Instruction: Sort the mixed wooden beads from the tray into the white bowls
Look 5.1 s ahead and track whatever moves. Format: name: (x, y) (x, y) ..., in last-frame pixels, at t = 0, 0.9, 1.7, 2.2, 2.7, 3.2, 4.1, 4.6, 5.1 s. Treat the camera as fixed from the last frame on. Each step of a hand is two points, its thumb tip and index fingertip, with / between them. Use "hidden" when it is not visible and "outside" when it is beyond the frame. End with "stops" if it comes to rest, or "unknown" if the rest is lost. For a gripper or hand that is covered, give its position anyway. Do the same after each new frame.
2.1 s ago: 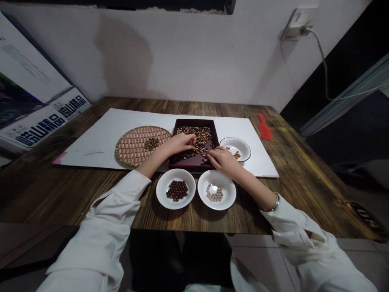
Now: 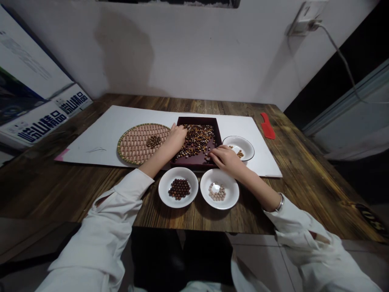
left hand: (183, 134)/(187, 136) (191, 133)/(191, 136) (177, 129)/(177, 128) stops
right hand: (210, 154)/(210, 160) (210, 154)/(210, 160) (210, 154)/(210, 159) (210, 154)/(210, 159) (210, 154)/(210, 159) (210, 154)/(210, 160) (207, 157)/(214, 167) stops

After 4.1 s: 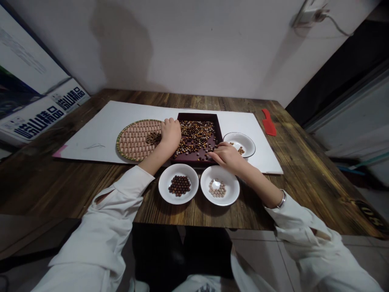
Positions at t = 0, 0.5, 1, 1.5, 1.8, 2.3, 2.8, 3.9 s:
right hand: (207, 154)/(215, 163) (207, 154)/(216, 164) (209, 153)/(217, 164) (209, 152)/(217, 163) (213, 148)/(215, 161) (220, 140)/(211, 153) (214, 147)/(212, 158) (208, 157)/(211, 163)

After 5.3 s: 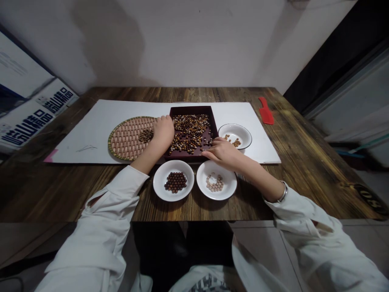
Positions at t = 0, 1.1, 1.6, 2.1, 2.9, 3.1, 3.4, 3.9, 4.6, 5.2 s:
dark brown wooden bead: hidden hidden hidden hidden (204, 147) (206, 146) (209, 143) (218, 136) (217, 148) (206, 146)
right hand: (200, 154)/(208, 159) (198, 151)/(203, 157) (201, 149)/(209, 160) (207, 143)/(212, 158) (204, 148)/(210, 154) (206, 147)/(207, 152) (209, 140)/(207, 146) (222, 116)/(209, 138) (219, 151)/(204, 136) (209, 147)/(206, 141)

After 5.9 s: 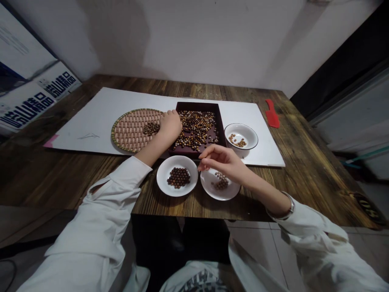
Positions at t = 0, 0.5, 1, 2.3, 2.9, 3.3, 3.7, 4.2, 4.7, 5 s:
dark brown wooden bead: (199, 161) (192, 175) hidden hidden hidden hidden hidden hidden hidden hidden
left hand: (179, 122)/(174, 116) (178, 121)/(173, 116) (179, 121)/(173, 115) (190, 129)/(191, 126) (186, 126)/(189, 126) (187, 126)/(189, 127) (188, 128)/(191, 128) (193, 132)/(194, 132) stops
right hand: (202, 159)/(204, 158) (193, 177)/(191, 178) (192, 178)/(190, 180) stops

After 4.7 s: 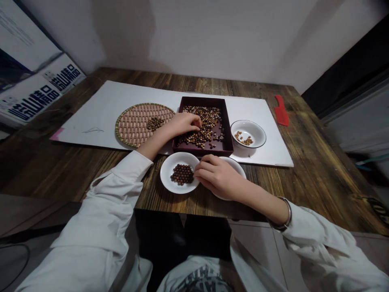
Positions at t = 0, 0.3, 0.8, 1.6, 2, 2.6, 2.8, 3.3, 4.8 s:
dark brown wooden bead: hidden hidden (205, 126) (204, 150) (205, 154) (209, 150) (209, 150) (208, 151) (207, 153)
left hand: (198, 129)/(200, 128) (199, 130)/(199, 128) (203, 128)/(206, 128) (204, 150)/(204, 149) (201, 156)/(202, 156) (199, 162)/(201, 161) (198, 163)/(200, 162) (197, 165)/(199, 164) (200, 163)/(204, 164)
right hand: (197, 177)/(195, 179) (196, 177)/(194, 179) (197, 176)/(194, 179) (197, 175)/(195, 179) (209, 151)/(205, 158) (215, 145)/(210, 151) (215, 145)/(210, 150) (213, 145)/(209, 151) (211, 147)/(207, 154)

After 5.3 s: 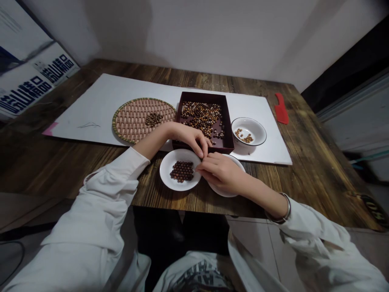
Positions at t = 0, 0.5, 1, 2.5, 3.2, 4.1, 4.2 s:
left hand: (201, 159)/(203, 160) (207, 152)/(209, 154) (208, 125)/(212, 126) (204, 135)/(207, 136) (208, 137)/(210, 137) (216, 141)/(215, 142) (217, 141)/(216, 142)

